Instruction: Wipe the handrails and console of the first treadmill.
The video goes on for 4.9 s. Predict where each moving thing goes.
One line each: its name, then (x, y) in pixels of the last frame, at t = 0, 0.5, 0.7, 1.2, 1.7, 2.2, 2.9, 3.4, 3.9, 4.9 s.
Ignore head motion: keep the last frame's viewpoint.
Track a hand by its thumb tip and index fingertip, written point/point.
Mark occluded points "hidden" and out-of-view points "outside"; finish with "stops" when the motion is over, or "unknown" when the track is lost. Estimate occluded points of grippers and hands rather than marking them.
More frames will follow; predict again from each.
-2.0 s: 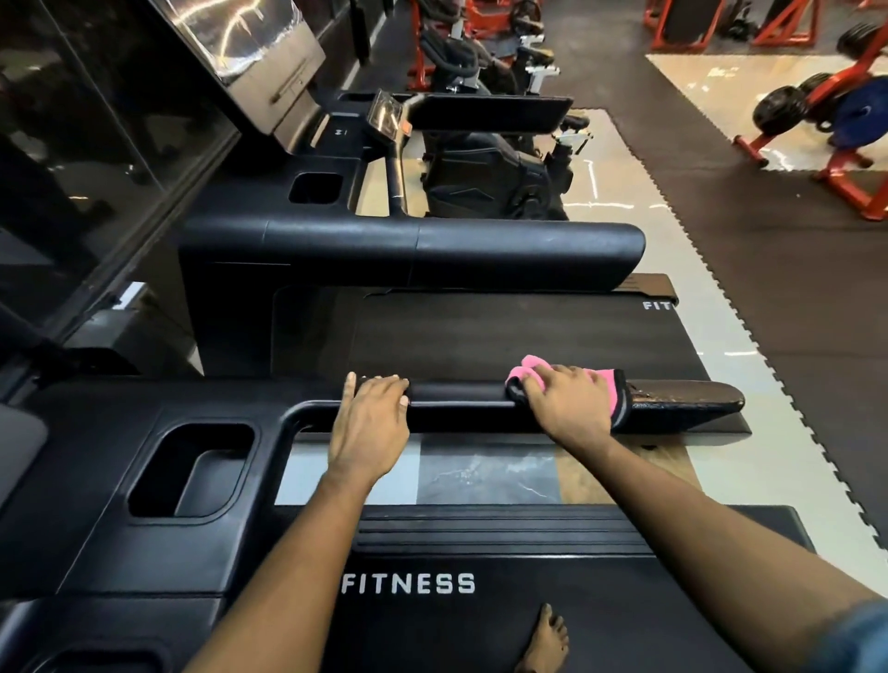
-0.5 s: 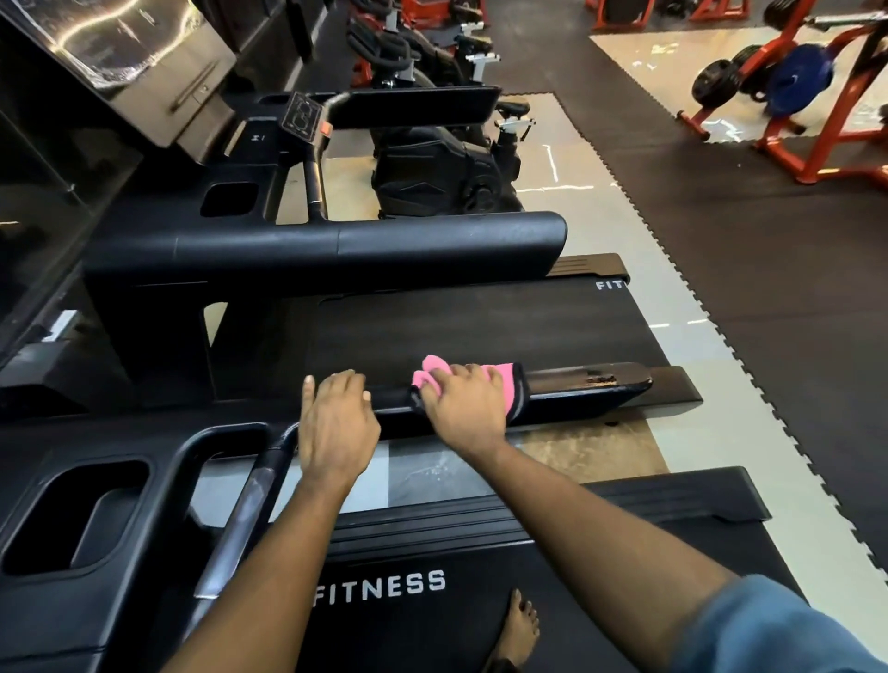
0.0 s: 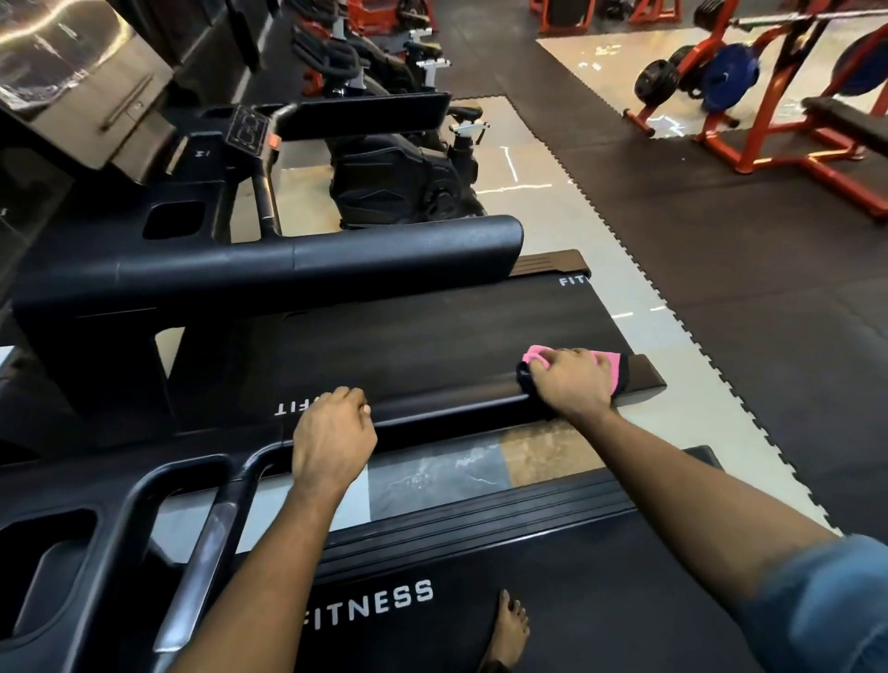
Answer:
pink cleaning cloth with black trim: (572, 369) (581, 366) (561, 370) (573, 368) (415, 393) (174, 438) (210, 477) (107, 648) (179, 490) (180, 481)
left hand: (358, 408)/(360, 413) (371, 405)/(365, 410) (371, 405)/(362, 413) (353, 412)/(359, 416) (266, 438)/(279, 414) (35, 556)/(57, 516) (23, 630)/(52, 583) (21, 631)/(58, 591) (30, 626)/(69, 592) (18, 643)/(62, 594)
right hand: (542, 356)/(542, 366) (555, 362)/(551, 363) (546, 351)/(558, 362) (535, 353)/(549, 361) (368, 381)/(376, 391) (178, 393)/(165, 399) (187, 519)/(195, 520) (57, 653)/(89, 657) (187, 514)/(182, 517) (182, 513)/(201, 502)

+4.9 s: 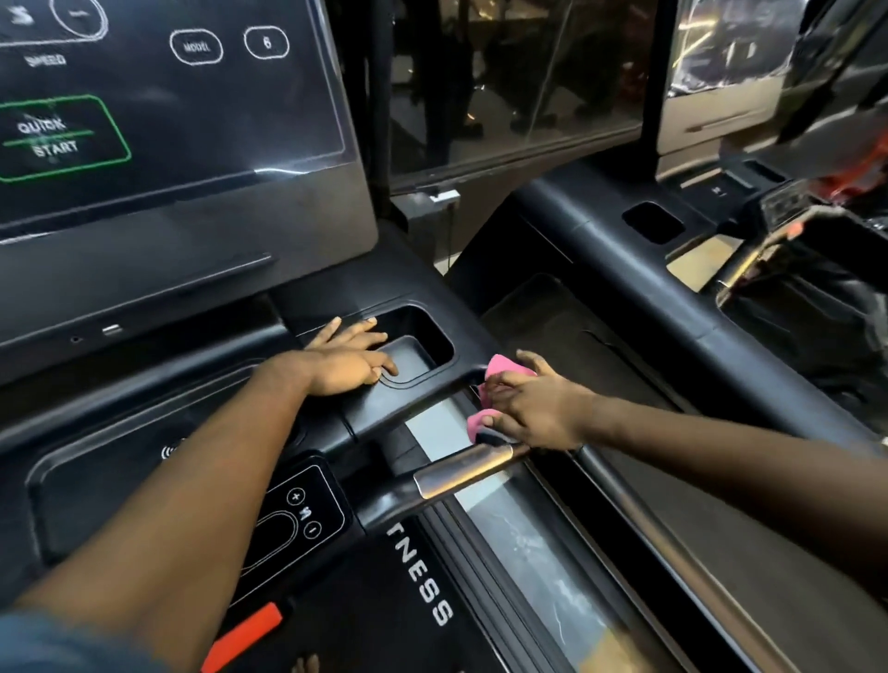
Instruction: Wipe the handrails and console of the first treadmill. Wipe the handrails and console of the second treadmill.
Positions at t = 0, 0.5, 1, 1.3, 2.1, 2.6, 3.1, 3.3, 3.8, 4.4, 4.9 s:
pink cleaning cloth with black trim: (499, 393) (451, 363) (452, 388) (471, 379) (359, 345) (475, 357) (457, 424) (521, 466) (707, 538) (766, 533) (645, 479)
left hand: (372, 371)/(400, 371) (369, 366)/(395, 341) (360, 360)/(395, 335) (361, 361)/(395, 339) (282, 345)/(312, 311) (309, 357)/(339, 334) (409, 323)/(454, 297) (524, 399)/(573, 351) (698, 516)/(693, 502) (813, 498)/(780, 489) (618, 417)/(661, 444)
right hand: (486, 414)/(486, 413) (471, 358)/(480, 375) (453, 374)/(434, 409) (469, 353)/(452, 398) (308, 346)/(340, 308) (453, 353)/(508, 382) (484, 379)/(453, 393) (608, 412)/(546, 390) (767, 522)/(734, 516) (851, 551)/(795, 563) (733, 491)/(731, 506)

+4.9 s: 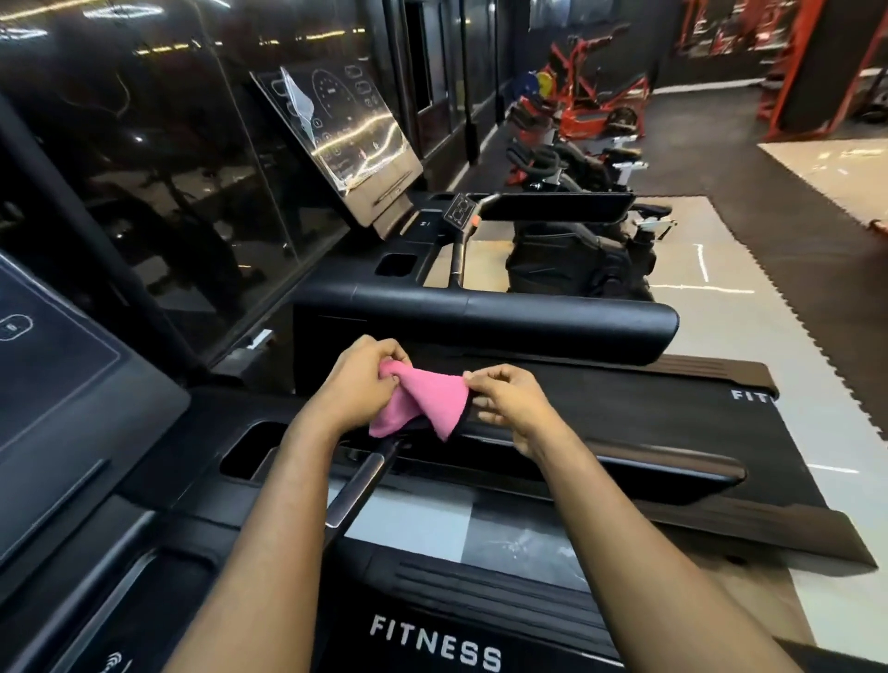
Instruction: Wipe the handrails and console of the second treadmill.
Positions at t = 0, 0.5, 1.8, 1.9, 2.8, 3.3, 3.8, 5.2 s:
pink cleaning cloth with black trim: (422, 401) (388, 447) (491, 463) (489, 461) (506, 519) (531, 505) (630, 506) (563, 473)
left hand: (383, 382)/(408, 377) (360, 416)/(379, 415) (474, 384)/(483, 386) (484, 394)/(497, 385) (474, 479)/(455, 484) (497, 488)/(505, 483) (615, 463)/(616, 454) (533, 405)/(550, 411)
right hand: (464, 374)/(471, 382) (431, 437)/(429, 448) (550, 445)/(555, 445) (551, 452)/(549, 448) (539, 444)/(542, 453) (568, 489)/(574, 493) (694, 511)/(706, 509) (584, 454)/(619, 473)

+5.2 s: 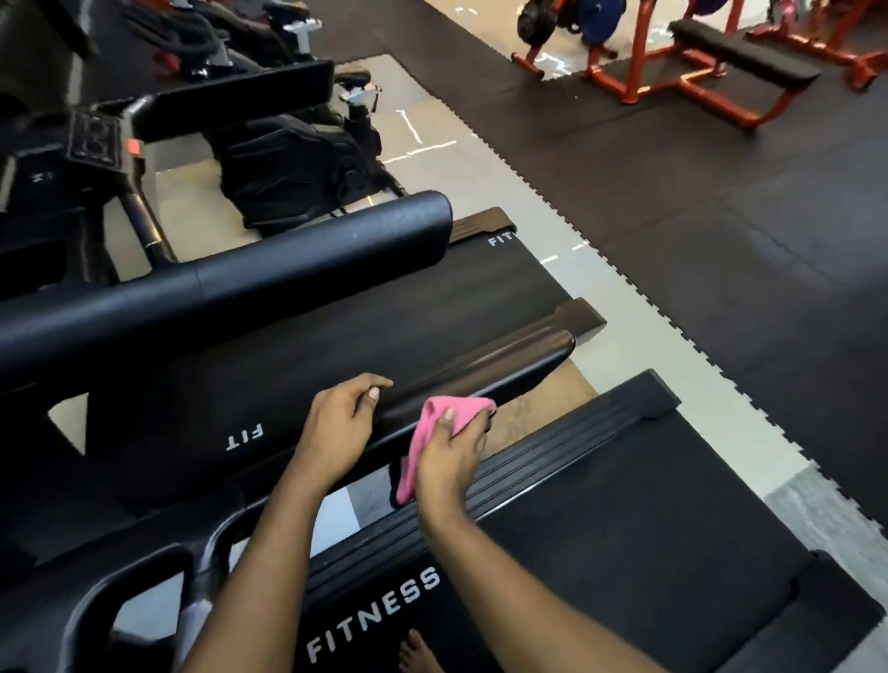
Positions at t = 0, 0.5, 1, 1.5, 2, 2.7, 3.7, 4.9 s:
pink cleaning cloth with black trim: (437, 437) (486, 448) (492, 462) (548, 398) (518, 389) (515, 397) (488, 402) (304, 497)
left hand: (369, 389)/(392, 385) (455, 468)/(456, 478) (476, 454)/(446, 465) (551, 410)/(526, 399) (538, 352)/(496, 404) (551, 374)/(498, 398) (498, 385)/(472, 405) (320, 480)/(275, 524)
right hand: (449, 407)/(484, 399) (477, 428)/(479, 431) (483, 339)/(482, 349) (491, 351)/(469, 362) (491, 351)/(468, 361) (491, 351)/(466, 361) (467, 363)/(452, 371) (386, 410)/(383, 415)

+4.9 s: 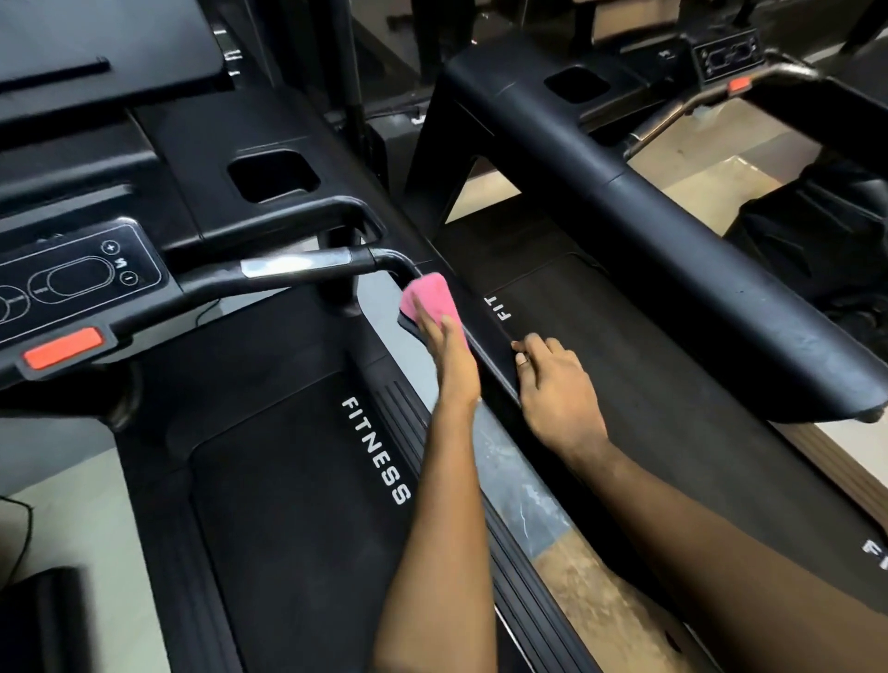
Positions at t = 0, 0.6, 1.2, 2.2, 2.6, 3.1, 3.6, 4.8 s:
pink cleaning cloth with black trim: (430, 304) (411, 278) (428, 269) (501, 409) (813, 494) (631, 466) (668, 497) (601, 423)
left hand: (444, 309)/(409, 291) (436, 287)/(406, 276) (450, 285)/(435, 255) (499, 406)/(520, 374) (531, 375)/(579, 357) (515, 377)/(489, 346) (532, 357)/(500, 350) (513, 356)/(476, 337)
right hand: (523, 358)/(519, 359) (525, 355)/(518, 354) (524, 355)/(516, 350) (576, 382)/(557, 380) (846, 462)/(822, 431) (616, 462)/(611, 429) (656, 477)/(624, 483) (608, 413)/(571, 396)

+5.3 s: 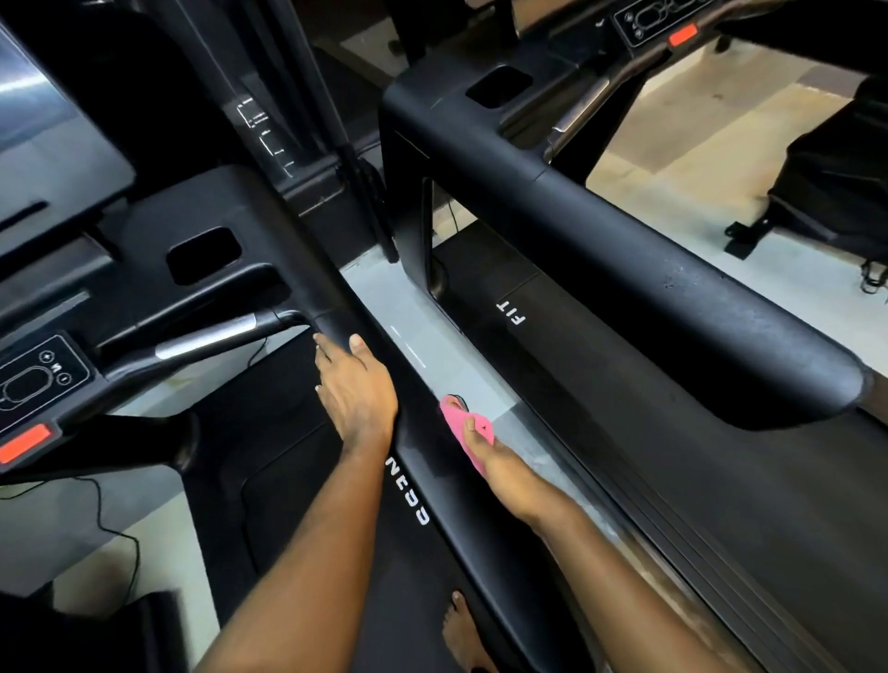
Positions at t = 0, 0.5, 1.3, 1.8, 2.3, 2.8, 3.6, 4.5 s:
pink cleaning cloth with black trim: (468, 429) (447, 397) (423, 366) (400, 338) (377, 326) (387, 326) (405, 351) (406, 392)
left hand: (350, 339)/(317, 339) (353, 337)/(318, 333) (354, 339)/(320, 335) (346, 338)/(319, 335) (335, 346)/(318, 337) (333, 346)/(314, 337) (337, 342)/(316, 336) (328, 309)/(350, 310)
right hand: (462, 421)/(450, 411) (443, 386)/(424, 379) (418, 360)/(404, 355) (387, 320)/(375, 319) (373, 315)/(369, 309) (371, 301)/(366, 340) (402, 339)/(396, 344) (339, 384)/(371, 335)

